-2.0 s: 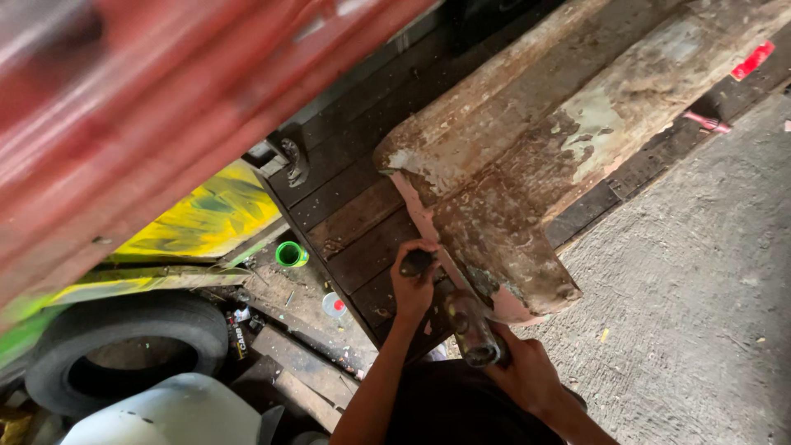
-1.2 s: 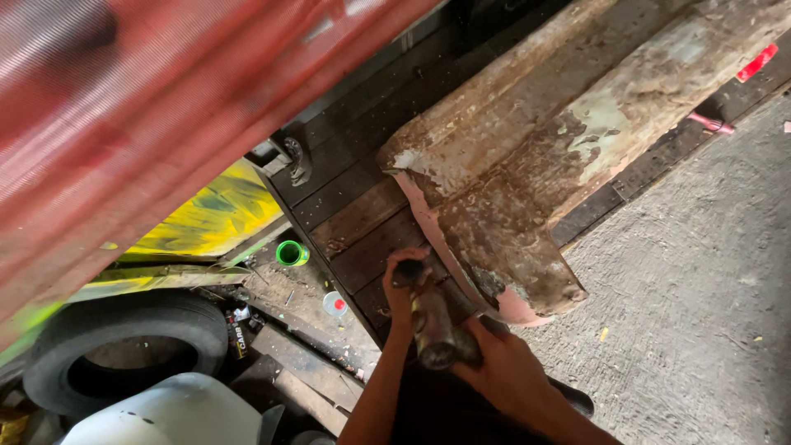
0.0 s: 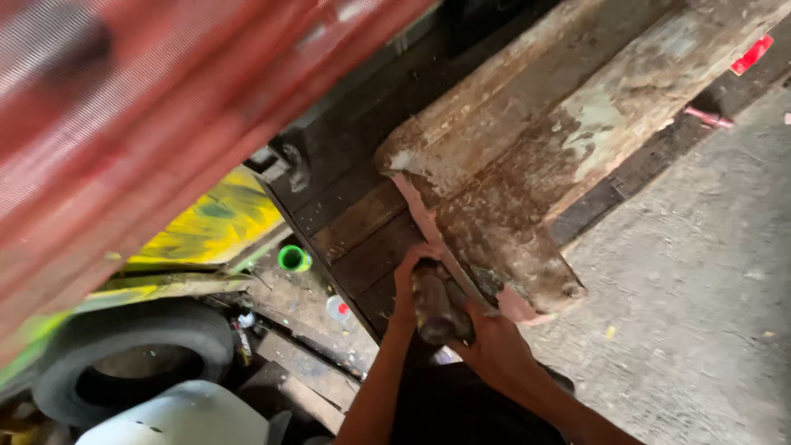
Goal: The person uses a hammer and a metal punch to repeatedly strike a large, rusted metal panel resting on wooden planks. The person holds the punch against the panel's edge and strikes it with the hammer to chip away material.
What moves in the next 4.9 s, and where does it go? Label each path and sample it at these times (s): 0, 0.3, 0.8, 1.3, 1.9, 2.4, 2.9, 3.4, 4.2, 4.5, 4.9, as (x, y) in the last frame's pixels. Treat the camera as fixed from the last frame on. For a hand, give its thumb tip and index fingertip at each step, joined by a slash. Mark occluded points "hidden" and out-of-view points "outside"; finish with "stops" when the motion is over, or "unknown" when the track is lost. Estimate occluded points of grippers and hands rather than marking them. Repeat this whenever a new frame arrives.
hammer with cylindrical metal head and black handle: (438, 309) (428, 355) (441, 346) (446, 361) (460, 310) (477, 337) (492, 330) (497, 328) (526, 282) (531, 251) (524, 196)
metal punch with dark handle: (426, 266) (418, 276) (433, 277) (440, 274) (427, 263) (411, 263) (387, 263) (395, 225) (439, 196) (436, 195) (450, 204)
left hand: (432, 271)/(443, 254) (434, 277)/(433, 256) (457, 279)/(448, 264) (453, 260)/(447, 252) (439, 256)/(442, 247) (433, 259)/(420, 247) (402, 266)/(388, 262) (412, 229)/(406, 216) (453, 206)/(443, 181) (447, 206)/(442, 182) (465, 217)/(458, 187)
right hand: (452, 345)/(467, 310) (453, 384)/(454, 331) (455, 380)/(465, 333) (461, 373)/(466, 336) (467, 340)/(480, 312) (487, 367)/(492, 323) (496, 360)/(500, 327) (499, 355)/(503, 332) (512, 306)/(520, 308) (525, 283)/(525, 284) (527, 229)/(527, 236)

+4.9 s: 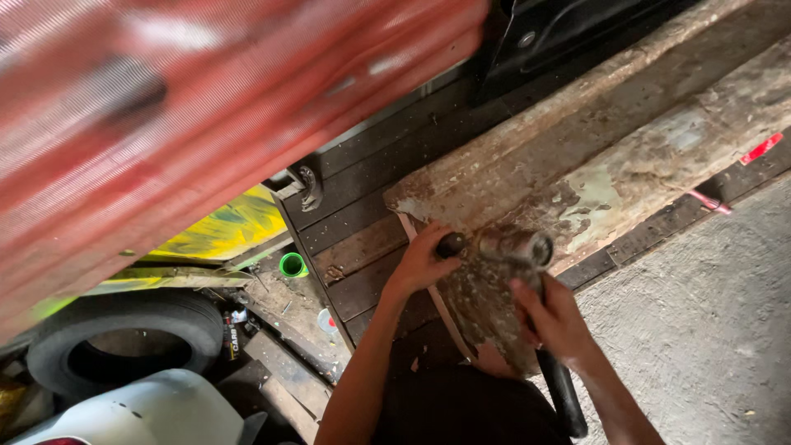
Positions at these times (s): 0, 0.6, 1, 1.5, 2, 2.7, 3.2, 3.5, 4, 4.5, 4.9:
hammer with cylindrical metal head and black handle: (519, 252) (517, 222) (516, 238) (499, 233) (472, 251) (501, 255) (491, 247) (491, 251) (498, 253) (497, 255) (470, 273)
metal punch with dark handle: (450, 245) (418, 262) (422, 250) (437, 247) (423, 259) (426, 247) (438, 252) (438, 257) (434, 254) (439, 255) (418, 267)
left hand: (462, 260)/(460, 229) (435, 270)/(436, 253) (435, 263)/(435, 244) (451, 257)/(448, 237) (440, 262)/(436, 240) (442, 259)/(437, 243) (452, 262)/(446, 244) (452, 271)/(448, 253) (449, 267)/(448, 248) (455, 268)/(452, 243) (438, 271)/(436, 247)
right hand: (517, 285)/(517, 290) (514, 259)/(513, 255) (516, 273)/(517, 271) (498, 268)/(500, 269) (470, 269)/(476, 256) (500, 288)/(501, 284) (492, 282)/(494, 277) (493, 285)/(496, 288) (500, 291)/(501, 289) (503, 295)/(505, 297) (468, 290)/(477, 271)

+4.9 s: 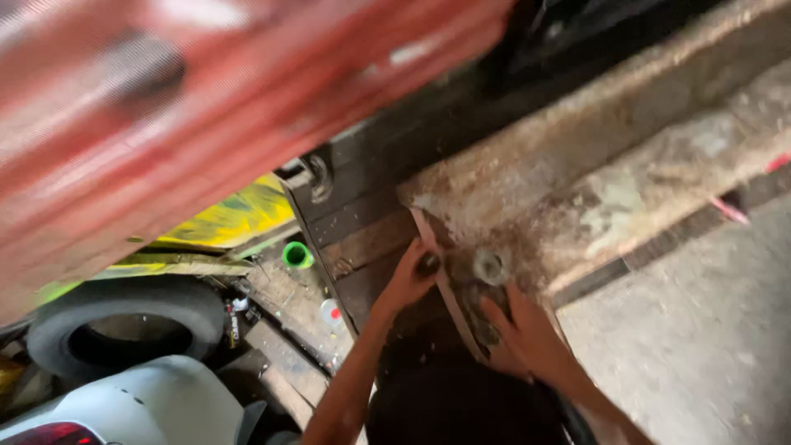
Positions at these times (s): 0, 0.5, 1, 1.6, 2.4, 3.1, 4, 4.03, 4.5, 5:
hammer with cylindrical metal head and black handle: (483, 272) (525, 269) (520, 251) (515, 241) (465, 263) (523, 266) (518, 291) (516, 293) (463, 336) (474, 333)
metal punch with dark handle: (428, 263) (407, 258) (422, 238) (427, 246) (423, 269) (423, 277) (433, 279) (434, 277) (442, 275) (421, 299)
left hand: (448, 269)/(447, 244) (425, 266)/(417, 254) (439, 248)/(434, 238) (445, 257)/(440, 243) (440, 268)/(436, 249) (441, 285)/(438, 269) (447, 279)/(443, 266) (448, 279)/(445, 266) (462, 279)/(455, 265) (434, 300)/(432, 280)
right hand: (482, 289)/(490, 271) (521, 299)/(521, 299) (519, 282)/(518, 284) (517, 273)/(516, 274) (464, 280)/(473, 266) (522, 295)/(518, 283) (516, 320)/(512, 302) (514, 323)/(511, 306) (465, 375)/(483, 335) (470, 354)/(486, 331)

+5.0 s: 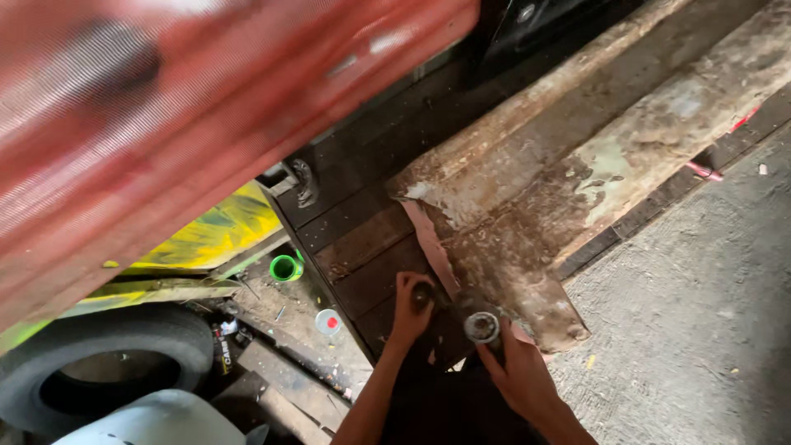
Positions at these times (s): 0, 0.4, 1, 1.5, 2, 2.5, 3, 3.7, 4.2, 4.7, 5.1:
hammer with cylindrical metal head and black handle: (480, 321) (496, 329) (502, 323) (499, 311) (463, 351) (491, 327) (497, 329) (494, 321) (508, 263) (508, 260) (524, 277)
metal punch with dark handle: (421, 294) (415, 278) (419, 272) (426, 266) (442, 274) (408, 281) (415, 270) (416, 252) (433, 244) (405, 291) (411, 258)
left hand: (435, 294)/(431, 274) (437, 278)/(429, 269) (438, 276)/(432, 264) (442, 270)/(438, 257) (458, 275)/(451, 260) (426, 284)/(417, 268) (434, 273)/(426, 261) (433, 261)/(428, 245) (448, 252)/(444, 233) (422, 290)/(412, 271) (431, 262)/(423, 248)
right hand: (479, 342)/(491, 318) (492, 352)/(502, 327) (493, 346)/(503, 326) (496, 335)/(504, 320) (474, 347)/(481, 306) (489, 352)/(500, 330) (496, 358)/(508, 339) (493, 348)/(503, 326) (511, 306)/(516, 298) (509, 288)/(517, 278) (523, 304)/(524, 295)

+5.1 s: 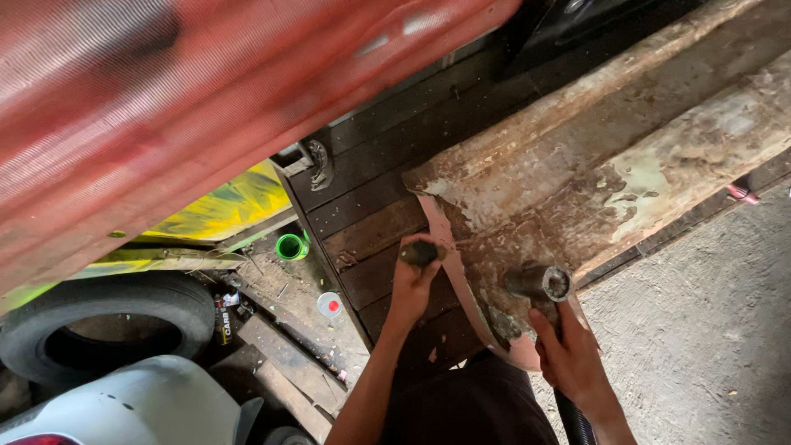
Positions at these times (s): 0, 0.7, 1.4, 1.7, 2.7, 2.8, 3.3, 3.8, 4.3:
hammer with cylindrical metal head and black handle: (538, 286) (533, 288) (499, 306) (514, 313) (545, 313) (542, 312) (547, 317) (574, 358) (535, 336)
metal punch with dark handle: (421, 253) (438, 245) (469, 258) (404, 280) (469, 250) (474, 266) (485, 291) (501, 266) (455, 239)
left hand: (442, 260)/(435, 245) (436, 257)/(452, 235) (449, 276)/(472, 251) (408, 290)/(408, 268) (477, 254)/(480, 240) (474, 264)/(488, 252) (483, 294)/(502, 282) (486, 273)/(515, 255) (457, 244)/(469, 226)
right hand: (534, 313)/(535, 304) (531, 322)/(529, 321) (494, 320)/(505, 303) (505, 335)/(512, 327) (538, 340)/(540, 336) (538, 342)/(539, 333) (542, 340)/(537, 336) (560, 377)/(561, 359) (527, 360)/(528, 365)

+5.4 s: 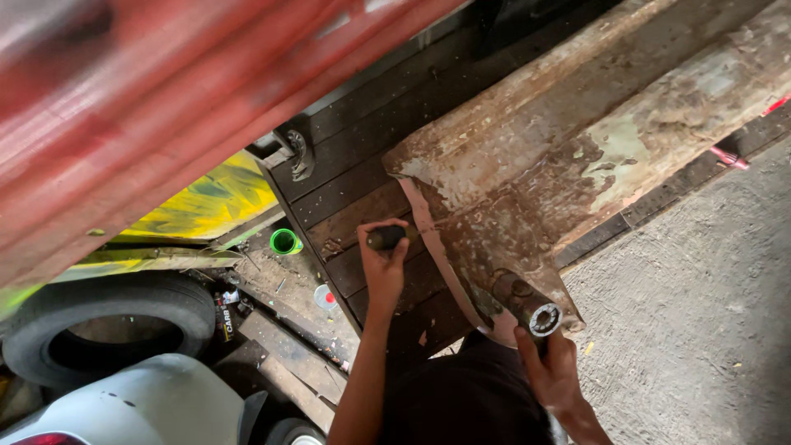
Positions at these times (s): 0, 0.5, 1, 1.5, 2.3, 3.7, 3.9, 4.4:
hammer with cylindrical metal head and black handle: (528, 305) (533, 300) (529, 296) (529, 297) (561, 311) (527, 282) (528, 283) (520, 259)
metal punch with dark handle: (388, 236) (402, 232) (409, 232) (415, 236) (456, 243) (404, 225) (404, 225) (417, 220)
left hand: (407, 238)/(387, 227) (423, 234)/(403, 222) (428, 233)/(411, 225) (431, 241)/(420, 226) (462, 241)/(462, 230) (426, 223)/(408, 217) (426, 224)/(407, 215) (439, 224)/(421, 208)
right hand: (520, 334)/(525, 334) (526, 325)/(528, 330) (523, 324)/(523, 320) (522, 321)/(521, 317) (540, 344)/(538, 339) (525, 314)/(528, 302) (525, 314)/(529, 308) (516, 287)/(517, 276)

